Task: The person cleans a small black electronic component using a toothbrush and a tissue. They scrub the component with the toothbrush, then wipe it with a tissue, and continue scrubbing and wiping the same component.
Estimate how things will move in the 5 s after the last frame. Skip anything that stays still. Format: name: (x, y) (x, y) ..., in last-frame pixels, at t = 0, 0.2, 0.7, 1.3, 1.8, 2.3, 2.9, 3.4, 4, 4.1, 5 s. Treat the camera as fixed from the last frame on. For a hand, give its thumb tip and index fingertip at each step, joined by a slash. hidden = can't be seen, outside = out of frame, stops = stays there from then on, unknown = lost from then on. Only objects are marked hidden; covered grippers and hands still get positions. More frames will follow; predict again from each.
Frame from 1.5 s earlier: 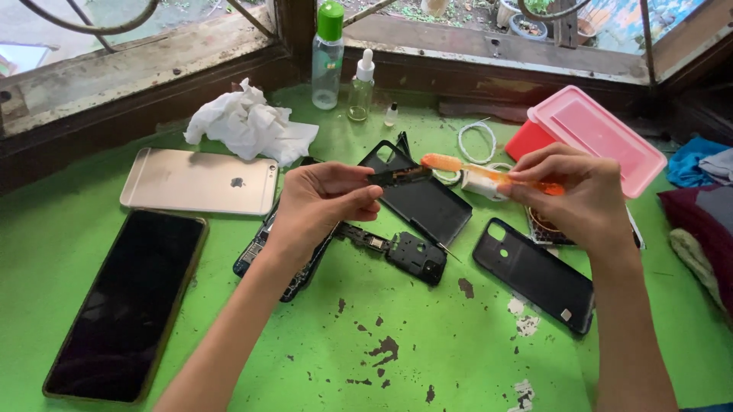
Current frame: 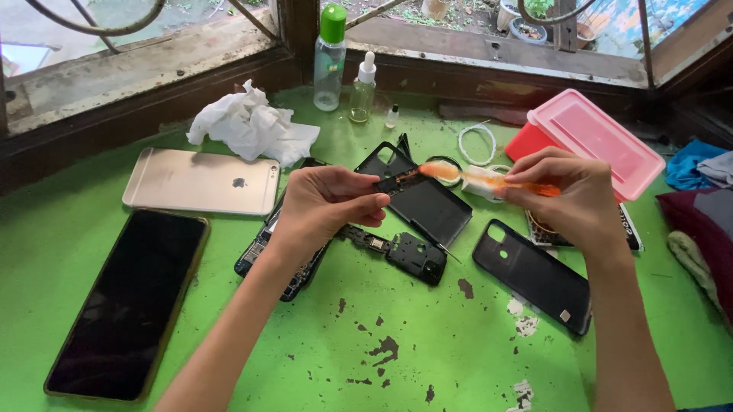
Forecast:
small black phone component: (396, 182) (401, 181) (418, 197) (416, 204) (385, 179) (389, 188) (380, 188) (389, 185) (398, 197) (395, 198) (386, 184)
orange toothbrush: (488, 180) (490, 184) (471, 173) (463, 183) (457, 169) (447, 182) (439, 190) (450, 182) (476, 176) (461, 192) (464, 186)
left hand: (385, 204)/(383, 185) (386, 204)/(384, 187) (392, 188)/(391, 196) (405, 212)/(408, 200) (370, 173)/(380, 169) (381, 175)/(388, 173) (381, 183)/(380, 172) (382, 192)/(382, 178) (385, 203)/(353, 156) (387, 201)/(353, 160) (375, 186)/(358, 164)
right hand: (498, 198)/(505, 180) (502, 200)/(507, 181) (440, 217)/(443, 198) (432, 213)/(438, 212) (463, 187)/(460, 173) (452, 192)/(451, 178) (439, 199)/(439, 181) (454, 194)/(455, 177) (478, 195)/(492, 175) (459, 201)/(469, 184) (464, 196)/(476, 176)

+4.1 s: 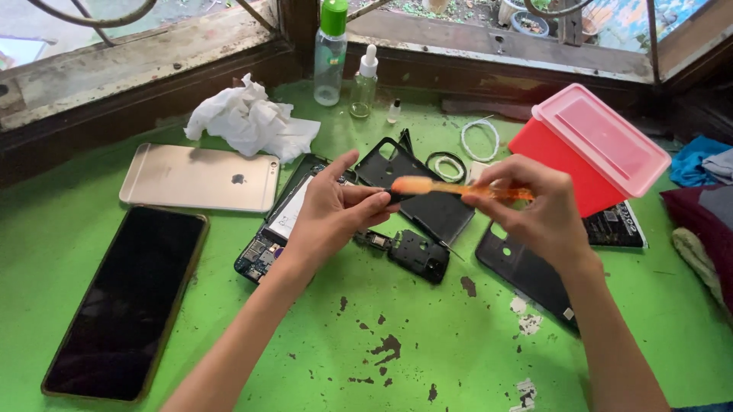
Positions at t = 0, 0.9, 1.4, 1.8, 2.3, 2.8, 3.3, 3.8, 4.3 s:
small black phone component: (396, 196) (388, 181) (384, 179) (388, 182) (396, 186) (393, 177) (395, 180) (393, 179) (400, 183)
orange toothbrush: (464, 190) (467, 184) (484, 171) (486, 166) (481, 170) (478, 173) (476, 175) (462, 189) (474, 176)
left hand: (389, 199)/(354, 157) (376, 183)/(359, 161) (370, 184)/(360, 165) (374, 188)/(365, 165) (383, 197)/(375, 161) (377, 185)/(375, 159) (382, 187)/(383, 172) (383, 184)/(385, 174) (389, 193)/(388, 175)
right hand: (462, 199)/(472, 182) (467, 194)/(479, 173) (487, 184)/(500, 163) (491, 178)/(504, 161) (486, 187)/(494, 167) (480, 188)/(494, 172) (476, 186)/(492, 166) (463, 198)/(473, 181) (471, 187)/(485, 171)

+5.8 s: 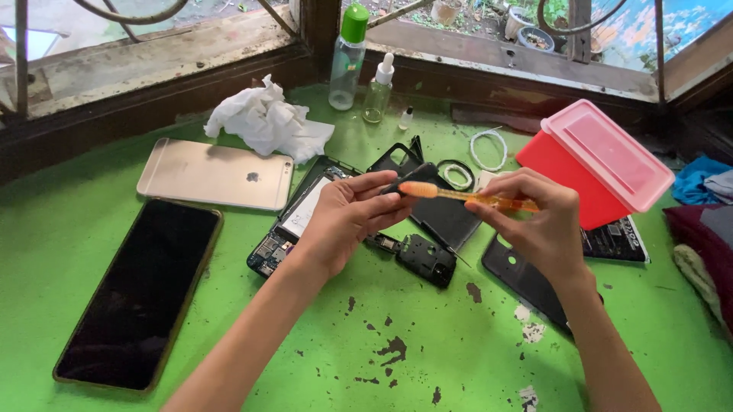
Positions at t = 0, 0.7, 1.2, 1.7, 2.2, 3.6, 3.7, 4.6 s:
small black phone component: (410, 179) (420, 214) (417, 218) (383, 177) (376, 167) (380, 174) stops
orange toothbrush: (470, 198) (476, 205) (470, 202) (457, 198) (469, 188) (453, 200) (447, 207) (462, 214)
left hand: (398, 198)/(397, 179) (418, 213)/(426, 196) (421, 219)/(423, 203) (399, 188)/(387, 166) (379, 173)/(380, 161) (384, 176)/(386, 162) (382, 177)/(387, 165) (380, 176)/(386, 171)
right hand: (467, 206)/(480, 192) (452, 214)/(463, 199) (456, 215)/(466, 201) (449, 209)/(465, 205) (465, 207)/(481, 204) (465, 211)/(482, 206) (454, 217)/(469, 211) (463, 222)/(476, 216)

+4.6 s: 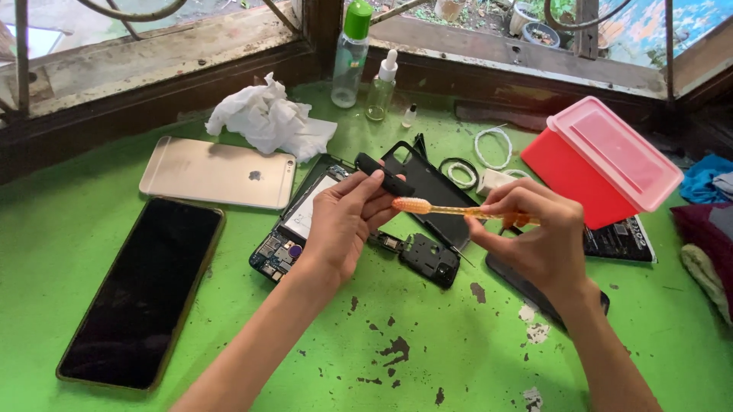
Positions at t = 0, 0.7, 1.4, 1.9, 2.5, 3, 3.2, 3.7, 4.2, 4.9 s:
small black phone component: (385, 175) (395, 184) (429, 225) (361, 169) (324, 161) (332, 159) (335, 158) (343, 155) (333, 164) (318, 149)
orange toothbrush: (465, 212) (466, 203) (517, 195) (465, 190) (431, 220) stops
tiny translucent dropper bottle: (409, 118) (409, 118) (409, 118) (409, 118) (409, 118) (409, 119) (394, 144) (376, 167) (368, 181) (364, 183)
tiny black bottle cap: (413, 108) (413, 108) (413, 108) (413, 108) (413, 108) (412, 111) (397, 134) (378, 153) hidden hidden
left hand: (382, 173)/(389, 169) (394, 182)/(404, 179) (434, 221)/(444, 210) (363, 181)/(375, 179) (327, 170)/(325, 175) (356, 187)/(322, 181) (363, 203)/(321, 173) (357, 172)/(344, 159) (373, 172)/(332, 184) (375, 159)/(321, 170)
right hand: (466, 220)/(479, 214) (483, 215)/(496, 199) (489, 204)/(504, 192) (467, 205)/(471, 193) (419, 144)/(431, 122) (405, 127)/(414, 112) (387, 154)/(397, 136) (377, 173)/(377, 151) (368, 190)/(361, 173) (363, 189)/(358, 172)

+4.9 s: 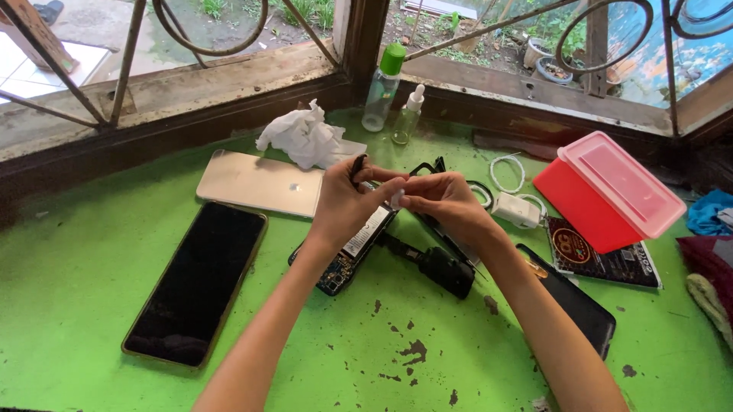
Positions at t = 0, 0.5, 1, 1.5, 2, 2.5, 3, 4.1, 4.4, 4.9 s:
small black phone component: (357, 168) (356, 166) (354, 167) (343, 167) (332, 166) (333, 167) (331, 163) (370, 189) (380, 196) (386, 197)
tiny translucent dropper bottle: (397, 199) (401, 195) (399, 200) (397, 198) (408, 191) (401, 201) (399, 195) (411, 178) stops
tiny black bottle cap: hidden (404, 181) hidden hidden hidden hidden hidden (377, 257) stops
left hand: (406, 179)/(359, 186) (404, 179)/(364, 184) (407, 180)/(363, 183) (403, 170)/(356, 183) (387, 167)/(342, 180) (387, 172)/(346, 180) (383, 174)/(341, 172) (367, 172)/(383, 184) (380, 180)/(404, 185) (384, 188)/(402, 180)
right hand: (393, 205)/(388, 190) (403, 201)/(394, 189) (400, 204)/(392, 192) (396, 206)/(391, 191) (410, 205)/(409, 182) (405, 209)/(398, 196) (402, 202)/(396, 187) (412, 187)/(410, 170) stops

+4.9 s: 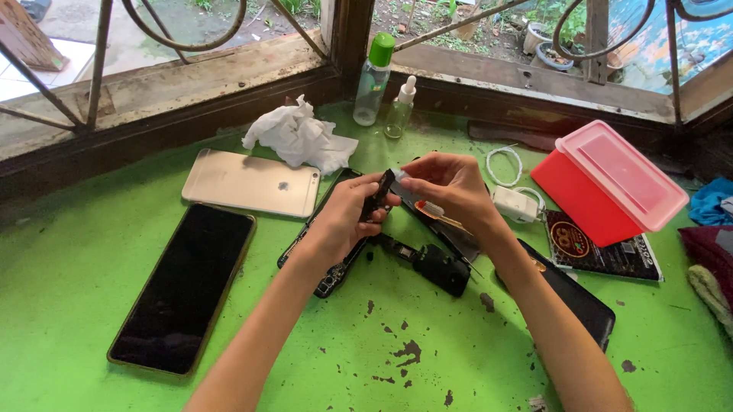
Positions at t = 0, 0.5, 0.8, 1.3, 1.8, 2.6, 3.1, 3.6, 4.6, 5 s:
tiny translucent dropper bottle: (402, 177) (403, 180) (402, 181) (401, 184) (401, 186) (411, 170) (398, 204) (396, 203) (390, 203) (412, 170)
left hand: (376, 185)/(394, 175) (381, 187)/(395, 175) (384, 191)/(400, 180) (382, 188)/(396, 175) (379, 187)/(391, 172) (381, 186)/(393, 171) (370, 179)/(375, 162) (372, 178)/(372, 161) (379, 180)/(379, 166) (382, 183)/(386, 172)
right hand: (400, 186)/(402, 169) (402, 187)/(404, 170) (401, 186)/(404, 170) (399, 190)/(403, 172) (398, 197)/(402, 179) (405, 176)/(407, 161) (399, 214)/(397, 198) (399, 212)/(398, 199) (394, 211)/(389, 198) (414, 174)/(412, 156)

